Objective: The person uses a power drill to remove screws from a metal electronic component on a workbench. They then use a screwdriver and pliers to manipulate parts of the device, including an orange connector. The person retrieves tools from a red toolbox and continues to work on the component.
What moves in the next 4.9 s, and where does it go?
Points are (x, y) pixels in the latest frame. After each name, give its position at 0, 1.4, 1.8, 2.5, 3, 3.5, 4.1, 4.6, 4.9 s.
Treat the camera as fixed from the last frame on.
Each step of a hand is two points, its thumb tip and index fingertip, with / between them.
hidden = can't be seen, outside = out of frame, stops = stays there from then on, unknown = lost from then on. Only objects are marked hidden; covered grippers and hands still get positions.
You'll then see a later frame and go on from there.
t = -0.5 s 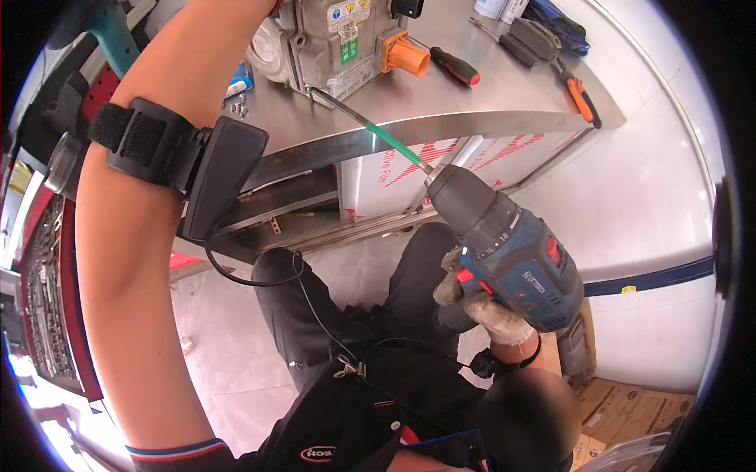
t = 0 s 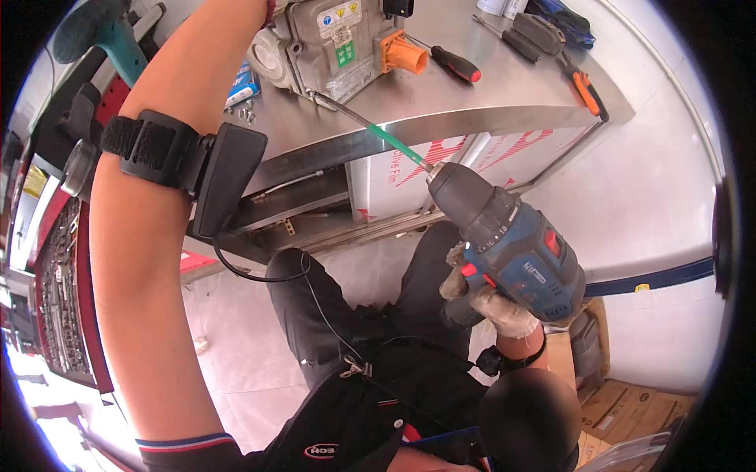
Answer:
blue cordless drill with long green-taped bit: (510, 250) (488, 248) (487, 257) (503, 255) (503, 251) (487, 246) (466, 252) (512, 246) (540, 240)
small silver screw: (310, 93) (324, 123) (324, 123) hidden hidden hidden hidden hidden hidden
left hand: outside (349, 17)/outside (317, 48)/(328, 0) (222, 120)/(228, 101) (203, 97)/(201, 71) (314, 10)/outside (296, 26)/outside (298, 27)/outside (265, 104)/(261, 17)
right hand: (465, 290)/(459, 266) (458, 294)/(460, 262) (461, 287)/(453, 268) (471, 287)/(469, 263) (470, 272)/(479, 250) (463, 274)/(471, 239) (467, 268)/(456, 228) (468, 273)/(481, 243) (503, 259)/(519, 235)

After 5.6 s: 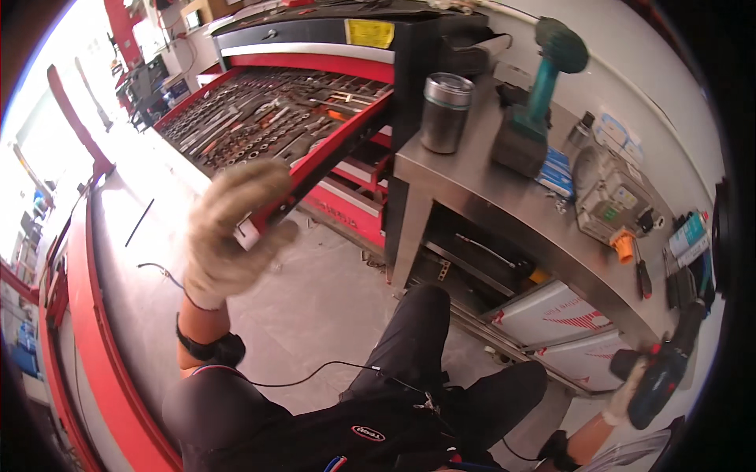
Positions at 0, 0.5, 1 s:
blue cordless drill with long green-taped bit: (661, 372) (710, 299) hidden
left hand: (287, 223)/(283, 178) (235, 105)/(236, 99) (253, 111)/(254, 103)
right hand: (654, 362)/(667, 352) (698, 282)/(703, 277) (693, 275)/(697, 268)

